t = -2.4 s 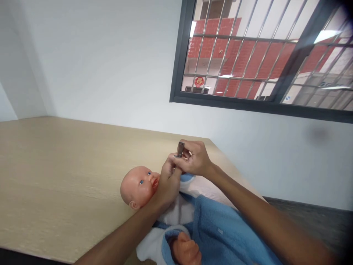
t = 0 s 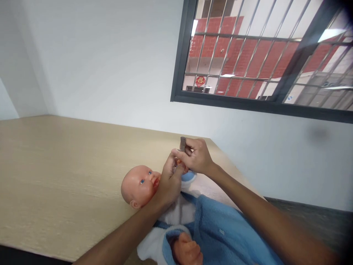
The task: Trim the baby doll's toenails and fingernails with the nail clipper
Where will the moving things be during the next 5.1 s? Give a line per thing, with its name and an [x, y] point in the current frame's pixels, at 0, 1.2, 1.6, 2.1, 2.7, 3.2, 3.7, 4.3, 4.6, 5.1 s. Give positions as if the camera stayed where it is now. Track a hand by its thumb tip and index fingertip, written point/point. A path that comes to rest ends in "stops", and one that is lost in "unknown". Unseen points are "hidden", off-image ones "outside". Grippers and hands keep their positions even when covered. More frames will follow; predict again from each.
metal nail clipper: [183, 146] [186, 141] [188, 142] [185, 146] [189, 142] [186, 145] [183, 146] [187, 140] [188, 141] [187, 144]
right hand: [173, 148]/[189, 155] [175, 144]/[179, 142] [179, 141]/[184, 142] [183, 135]/[185, 138] [179, 140]/[185, 134] [175, 146]/[181, 148] [175, 142]/[178, 144] [178, 138]/[186, 142] [176, 143]/[187, 145] [176, 146]/[186, 147]

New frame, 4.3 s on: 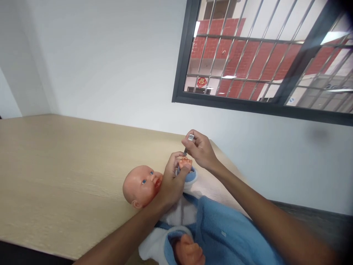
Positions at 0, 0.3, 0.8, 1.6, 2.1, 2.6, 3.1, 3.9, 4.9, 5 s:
metal nail clipper: [189, 141] [190, 143] [189, 145] [185, 149] [184, 152] [187, 147] [188, 148] [192, 149] [189, 151] [189, 152]
right hand: [180, 139]/[188, 143] [178, 144]/[189, 146] [179, 147]/[188, 149] [172, 154]/[185, 149] [171, 154]/[181, 152] [175, 154]/[185, 149] [176, 154]/[186, 149] [180, 152]/[190, 152] [176, 156]/[189, 153] [176, 156]/[189, 153]

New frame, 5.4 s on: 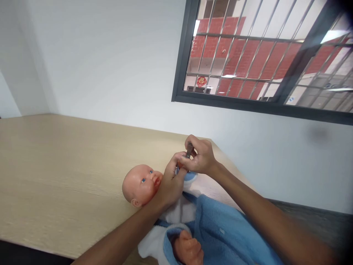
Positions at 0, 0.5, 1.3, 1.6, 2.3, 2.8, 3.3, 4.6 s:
metal nail clipper: [189, 150] [190, 148] [192, 146] [191, 147] [187, 155] stops
right hand: [176, 154]/[189, 152] [178, 151]/[189, 150] [179, 149]/[190, 149] [179, 150]/[190, 150] [175, 159]/[189, 158] stops

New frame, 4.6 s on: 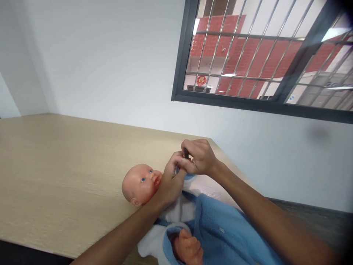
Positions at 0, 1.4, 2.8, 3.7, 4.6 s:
metal nail clipper: [186, 154] [188, 153] [188, 150] [189, 143] [188, 142]
left hand: [188, 162]/[190, 158] [190, 162]/[189, 157] [184, 158]/[184, 152] [184, 162]/[186, 153] [185, 159]/[186, 155]
right hand: [176, 156]/[186, 156] [177, 155]/[190, 156] [176, 154]/[187, 151] [176, 145]/[187, 146] [175, 136]/[184, 142]

